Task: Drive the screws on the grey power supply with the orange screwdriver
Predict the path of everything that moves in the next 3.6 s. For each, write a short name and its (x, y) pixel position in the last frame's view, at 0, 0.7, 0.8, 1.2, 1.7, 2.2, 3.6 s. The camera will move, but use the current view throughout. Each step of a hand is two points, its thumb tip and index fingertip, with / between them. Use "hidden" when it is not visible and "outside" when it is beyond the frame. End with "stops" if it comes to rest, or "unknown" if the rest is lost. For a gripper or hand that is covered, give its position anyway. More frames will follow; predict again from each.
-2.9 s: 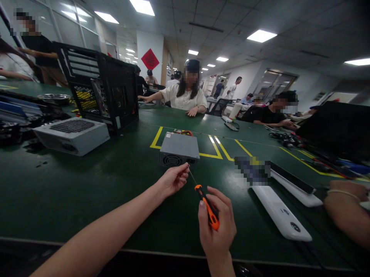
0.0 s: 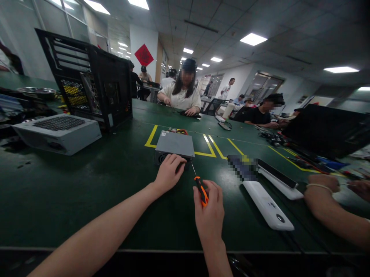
orange and black screwdriver: (199, 184) (199, 185) (201, 184) (202, 185) (201, 185) (199, 184) (214, 158)
left hand: (185, 166)/(188, 161) (187, 165)/(184, 152) stops
right hand: (198, 190)/(202, 182) (197, 190)/(201, 180) (199, 190)/(202, 180) (202, 190)/(204, 180) (199, 190)/(204, 179) (196, 190)/(201, 180) (222, 160)/(217, 157)

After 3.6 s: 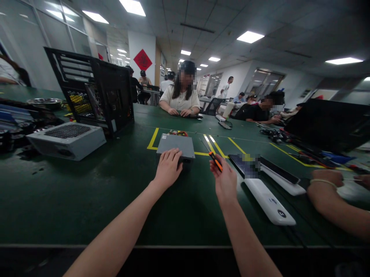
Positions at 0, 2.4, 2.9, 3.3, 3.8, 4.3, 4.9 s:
orange and black screwdriver: (213, 158) (53, 174) outside (91, 246) (215, 183) (202, 154) (198, 143)
grey power supply with coloured cables: (176, 150) (41, 181) (16, 203) (81, 201) (183, 177) (182, 156) (180, 147)
right hand: (221, 159)/(216, 157) (37, 191)/(68, 159) outside/(6, 200) (80, 260)/(99, 206) (203, 186)/(202, 182) (198, 154)/(195, 156) (194, 143)/(193, 147)

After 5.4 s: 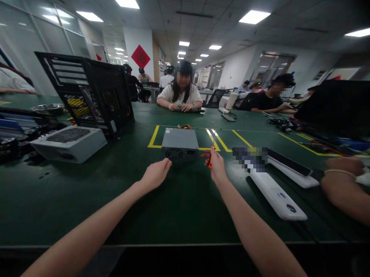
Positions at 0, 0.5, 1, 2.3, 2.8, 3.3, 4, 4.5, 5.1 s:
orange and black screwdriver: (212, 153) (208, 151) (212, 148) (209, 175) (203, 173) (177, 177) (174, 184) (174, 187) (185, 180)
small metal screw: hidden hidden hidden (172, 157) (168, 157) (162, 152) (169, 152) (170, 157) (184, 153)
left hand: (170, 162)/(170, 166) (180, 155)/(185, 158) (174, 165)/(175, 163) (169, 156)/(172, 148) (167, 156)/(169, 146) (161, 148)/(161, 150) (167, 150)/(171, 153) (170, 154)/(172, 157) (174, 160)/(177, 160)
right hand: (211, 148)/(205, 152) (206, 150)/(200, 153) (214, 148)/(211, 148) (212, 181)/(212, 178) (207, 180)/(207, 171) (177, 176)/(175, 179) (174, 179)/(169, 182) (174, 182)/(170, 184) (186, 176)/(182, 176)

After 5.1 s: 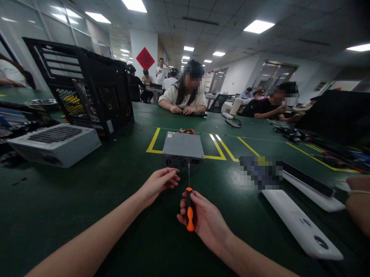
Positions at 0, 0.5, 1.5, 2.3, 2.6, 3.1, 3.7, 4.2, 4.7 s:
orange and black screwdriver: (190, 199) (191, 195) (200, 191) (204, 181) (202, 177) (202, 181) (202, 180) (204, 178) (200, 180)
left hand: (177, 172)/(180, 172) (176, 173)/(179, 171) (177, 173)/(179, 170) (187, 165)/(192, 153) stops
right hand: (191, 193)/(186, 193) (192, 191)/(187, 190) (201, 187)/(202, 186) (207, 189)/(202, 182) (203, 187)/(199, 180) (201, 190)/(196, 187) (204, 191)/(198, 187) (205, 190)/(200, 185) (200, 194)/(192, 189)

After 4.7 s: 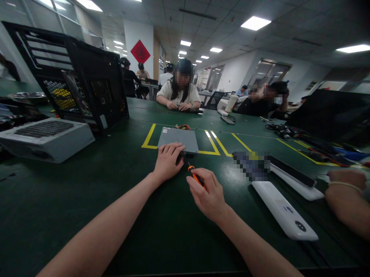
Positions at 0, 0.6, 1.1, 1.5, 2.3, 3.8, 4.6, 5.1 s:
right hand: (193, 185)/(185, 180) (194, 185)/(187, 180) (195, 184)/(189, 179) (198, 183)/(192, 176) (194, 185)/(188, 180) (201, 181)/(197, 174) (196, 182)/(193, 177) (196, 183)/(193, 177)

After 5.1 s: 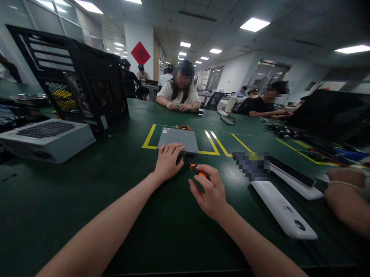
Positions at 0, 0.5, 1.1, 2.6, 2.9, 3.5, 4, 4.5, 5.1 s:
right hand: (196, 182)/(193, 177) (200, 181)/(194, 174) (197, 182)/(192, 177) (199, 179)/(197, 171) (199, 179)/(196, 171) (199, 178)/(198, 170) (198, 179)/(195, 172) (199, 177)/(201, 167) (199, 175)/(200, 166)

